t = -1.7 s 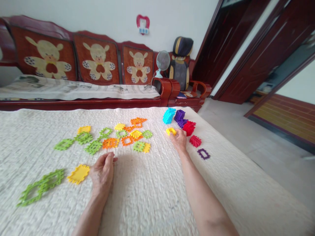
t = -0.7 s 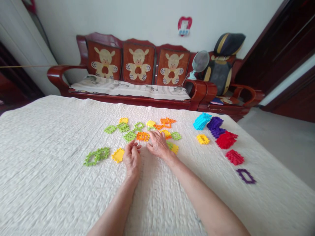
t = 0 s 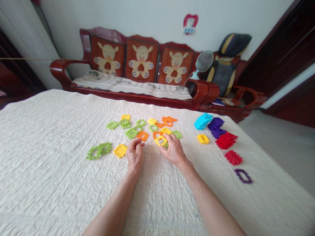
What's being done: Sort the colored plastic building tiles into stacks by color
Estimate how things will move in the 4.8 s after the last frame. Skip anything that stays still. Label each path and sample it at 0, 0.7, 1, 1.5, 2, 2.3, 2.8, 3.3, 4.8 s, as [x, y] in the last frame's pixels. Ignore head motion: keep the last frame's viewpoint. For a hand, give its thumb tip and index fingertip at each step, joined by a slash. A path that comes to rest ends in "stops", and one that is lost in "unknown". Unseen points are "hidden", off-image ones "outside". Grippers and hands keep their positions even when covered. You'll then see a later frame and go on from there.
yellow open frame tile: [161, 140] [185, 144] [186, 143] [203, 137] stops
left hand: [140, 143]/[141, 140] [142, 144]/[142, 141] [142, 144]/[142, 141] [141, 145]/[142, 142] [141, 145]/[142, 142] [142, 145]/[142, 142] [142, 145]/[143, 142] [142, 145]/[144, 142] [124, 122]/[127, 124]
right hand: [162, 144]/[162, 135] [185, 147]/[188, 142] [186, 147]/[189, 141] [205, 141]/[211, 136] [204, 141]/[208, 136] [203, 141]/[208, 136] [200, 139]/[203, 133] [186, 144]/[183, 139] [187, 149]/[183, 146]

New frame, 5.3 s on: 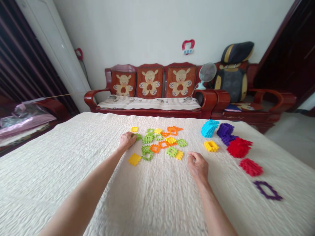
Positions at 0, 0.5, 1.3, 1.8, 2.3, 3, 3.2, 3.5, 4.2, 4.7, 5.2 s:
small yellow square tile: [134, 129] [135, 129] [148, 142] [150, 147] stops
green lattice tile: [129, 138] [135, 141] hidden hidden [143, 150] [142, 151] hidden hidden hidden hidden hidden
green lattice tile: [138, 137] [145, 142] hidden hidden hidden hidden hidden hidden hidden hidden hidden
left hand: [136, 136]/[136, 136] [138, 129]/[135, 128] [151, 143]/[150, 140] [144, 152]/[144, 148] stops
right hand: [191, 156]/[187, 154] [191, 156]/[187, 154] [190, 156]/[187, 154] [190, 156]/[188, 154] [190, 156]/[187, 154] [188, 158]/[185, 153] [187, 161]/[184, 154] [187, 162]/[184, 155] [183, 161]/[182, 151] [183, 159]/[184, 150] [184, 159]/[187, 150]

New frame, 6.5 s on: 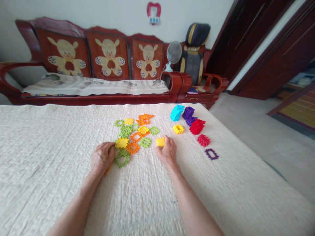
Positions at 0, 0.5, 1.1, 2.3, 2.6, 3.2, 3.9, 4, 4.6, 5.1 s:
small yellow square tile: [160, 142] [161, 141] [160, 140] [180, 126] [181, 126] [178, 128] stops
small yellow square tile: [122, 143] [122, 143] [122, 143] [122, 143] [122, 143] [122, 143] [122, 143] [122, 143] [119, 142] [162, 141]
left hand: [113, 148]/[116, 145] [96, 144]/[97, 142] [94, 143]/[98, 141] [95, 144]/[98, 140] [94, 143]/[98, 141] [94, 143]/[97, 141] [95, 143]/[97, 141] stops
right hand: [159, 146]/[163, 135] [160, 146]/[163, 136] [160, 144]/[162, 137] [178, 130]/[184, 124] [180, 129]/[185, 123] [175, 130]/[176, 124] [128, 153]/[127, 145] [130, 153]/[127, 145] [124, 144]/[121, 142] [165, 141]/[161, 134]

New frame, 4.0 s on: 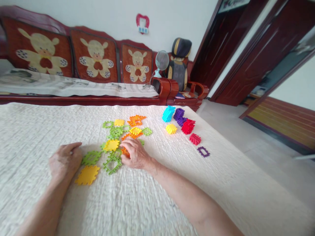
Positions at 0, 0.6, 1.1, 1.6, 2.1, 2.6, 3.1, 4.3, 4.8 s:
small yellow square tile: [111, 145] [109, 144] [157, 142] [154, 142] [154, 140] [175, 125] [173, 127] stops
right hand: [123, 156]/[120, 147] [116, 146]/[112, 144] [160, 142]/[156, 135] [153, 147]/[155, 141] [157, 145]/[156, 138] [177, 128]/[180, 123] [175, 128]/[178, 124] [175, 128]/[174, 124] [136, 136]/[132, 131]

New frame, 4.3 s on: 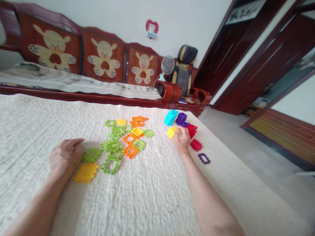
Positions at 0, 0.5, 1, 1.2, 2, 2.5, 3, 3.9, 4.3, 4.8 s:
small yellow square tile: [137, 132] [135, 133] [134, 131] [144, 137] [155, 149] [158, 143] [177, 128] [174, 130] stops
right hand: [176, 132]/[175, 128] [136, 137]/[133, 131] [138, 134]/[135, 134] [150, 136]/[146, 135] [152, 154]/[158, 141] [158, 150]/[160, 139] [178, 130]/[183, 125] [175, 132]/[179, 127] [174, 133]/[179, 127] [163, 134]/[162, 128]

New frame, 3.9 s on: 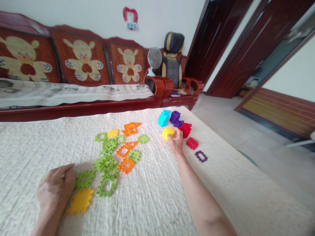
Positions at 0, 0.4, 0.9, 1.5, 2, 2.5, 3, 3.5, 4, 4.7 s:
small yellow square tile: [113, 133] [113, 133] [113, 133] [112, 132] [123, 133] [148, 151] [148, 151] [149, 149] [151, 147] [152, 147]
right hand: [169, 135]/[173, 128] [169, 135]/[173, 128] [157, 140]/[155, 134] [114, 135]/[112, 131] [122, 136]/[121, 128] [148, 155]/[146, 147] [146, 155]/[146, 148] [152, 152]/[147, 143] [150, 152]/[151, 141] [152, 152]/[152, 140]

